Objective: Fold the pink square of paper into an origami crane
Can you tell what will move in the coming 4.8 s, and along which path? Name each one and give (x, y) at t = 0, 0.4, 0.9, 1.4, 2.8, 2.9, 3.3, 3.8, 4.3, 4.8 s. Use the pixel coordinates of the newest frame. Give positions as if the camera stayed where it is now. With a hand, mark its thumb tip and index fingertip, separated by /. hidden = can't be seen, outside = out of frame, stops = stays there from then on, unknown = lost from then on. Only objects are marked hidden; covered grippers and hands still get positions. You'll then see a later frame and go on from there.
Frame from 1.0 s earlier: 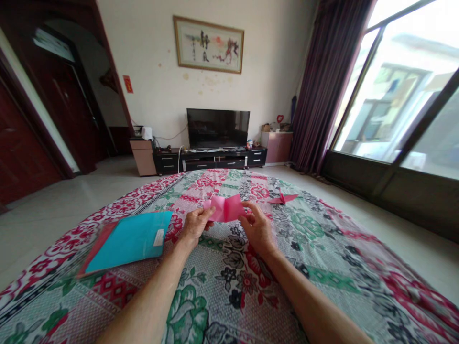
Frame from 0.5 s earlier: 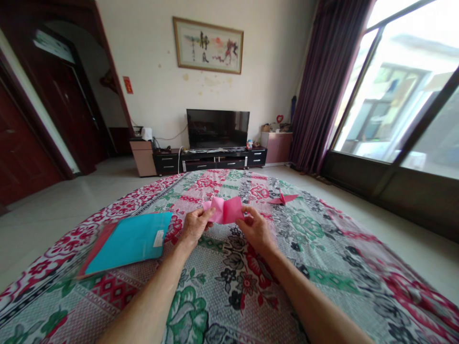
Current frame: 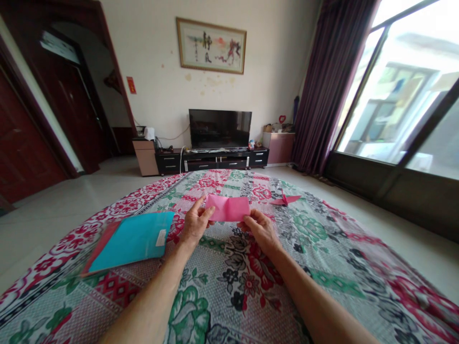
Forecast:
left hand: (213, 207)/(207, 197) (216, 208)/(212, 199) (215, 210)/(213, 211) (218, 212)/(216, 211) (216, 218)/(216, 216) (215, 218)/(217, 217) (215, 218)/(218, 219) (214, 220)/(217, 219) (216, 220)/(221, 222) (215, 218)/(224, 215)
right hand: (244, 217)/(243, 218) (247, 214)/(247, 215) (250, 215)/(250, 214) (248, 216)/(247, 216) (248, 219)/(244, 218) (248, 220)/(244, 218) (248, 222)/(242, 218) (247, 219)/(245, 221) (247, 221)/(246, 224) (244, 226)/(240, 225)

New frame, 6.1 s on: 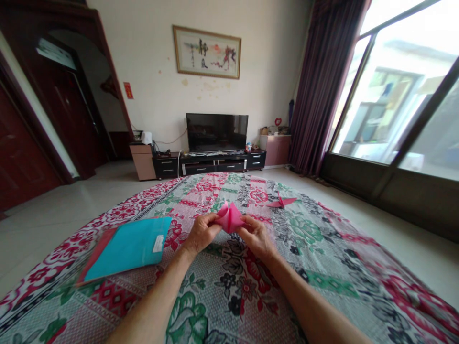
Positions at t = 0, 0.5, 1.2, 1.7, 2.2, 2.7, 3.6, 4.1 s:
left hand: (221, 227)/(226, 228) (219, 222)/(222, 220) (215, 214)/(213, 215) (214, 213)/(212, 215) (215, 212)/(215, 214) (221, 221)/(222, 219) (222, 228)/(223, 225) (219, 227)/(220, 223)
right hand: (238, 229)/(236, 227) (244, 222)/(241, 220) (245, 220)/(246, 218) (246, 219)/(247, 219) (246, 217)/(248, 217) (244, 219)/(243, 215) (244, 221)/(250, 224) (246, 222)/(248, 217)

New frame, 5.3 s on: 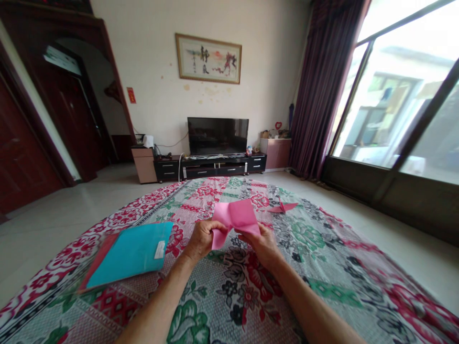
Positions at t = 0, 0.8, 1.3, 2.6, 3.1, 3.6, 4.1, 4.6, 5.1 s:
left hand: (217, 232)/(229, 232) (225, 221)/(213, 199) (227, 222)/(227, 220) (228, 222)/(229, 223) (230, 225)/(233, 221) (227, 221)/(228, 223) (225, 222)/(226, 222) (229, 227)/(230, 226) (225, 227)/(226, 229)
right hand: (241, 230)/(240, 224) (243, 226)/(242, 222) (243, 226)/(241, 224) (243, 226)/(238, 224) (244, 224)/(239, 222) (248, 221)/(247, 220) (247, 223)/(245, 220) (249, 223)/(247, 221) (252, 224)/(248, 211)

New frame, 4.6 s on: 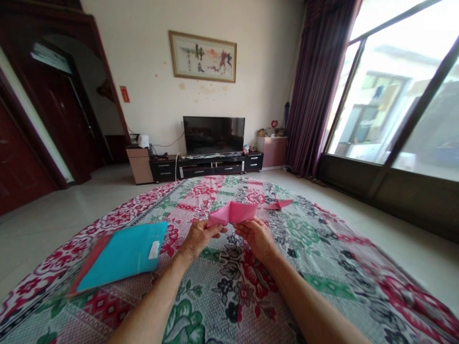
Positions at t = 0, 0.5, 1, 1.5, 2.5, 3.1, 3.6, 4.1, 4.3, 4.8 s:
right hand: (244, 220)/(242, 218) (247, 221)/(242, 208) (243, 220)/(236, 226) (239, 229)/(236, 229) (241, 236)/(237, 236) (238, 236)/(229, 233) (241, 235)/(229, 225) (237, 239)/(225, 227) (236, 239)/(225, 227) (238, 235)/(232, 229)

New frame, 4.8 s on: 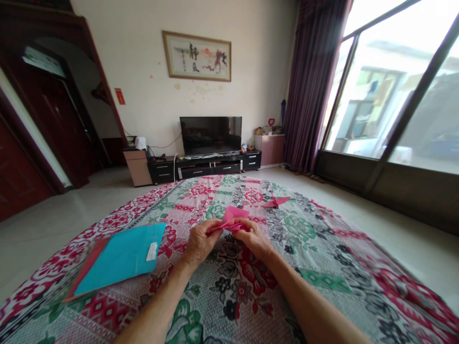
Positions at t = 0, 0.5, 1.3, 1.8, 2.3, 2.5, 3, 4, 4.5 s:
pink square of paper: (232, 220) (240, 229) (233, 218) (227, 218) (231, 219) (227, 218) (218, 213) stops
left hand: (223, 229)/(226, 223) (226, 234)/(237, 225) (225, 224)/(228, 220) (220, 224)/(220, 226) (224, 228)/(227, 223) (220, 224)/(221, 226) (212, 218)/(209, 219) (216, 220)/(213, 221) (215, 224)/(214, 224)
right hand: (235, 234)/(228, 228) (241, 223)/(235, 222) (238, 231)/(232, 224) (235, 229)/(231, 221) (237, 223)/(237, 216) (237, 222)/(235, 215) (235, 221)/(231, 213) (234, 217)/(232, 210) (237, 220)/(234, 221)

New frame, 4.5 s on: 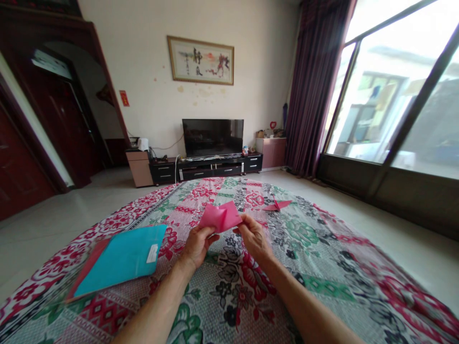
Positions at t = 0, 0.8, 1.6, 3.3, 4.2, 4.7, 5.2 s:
left hand: (216, 227)/(215, 226) (213, 231)/(213, 230) (215, 224)/(213, 224) (217, 233)/(225, 226) (221, 229)/(225, 228) (222, 232)/(226, 231) (216, 232)/(220, 229)
right hand: (238, 223)/(235, 224) (238, 225)/(233, 224) (226, 225)/(229, 222) unknown

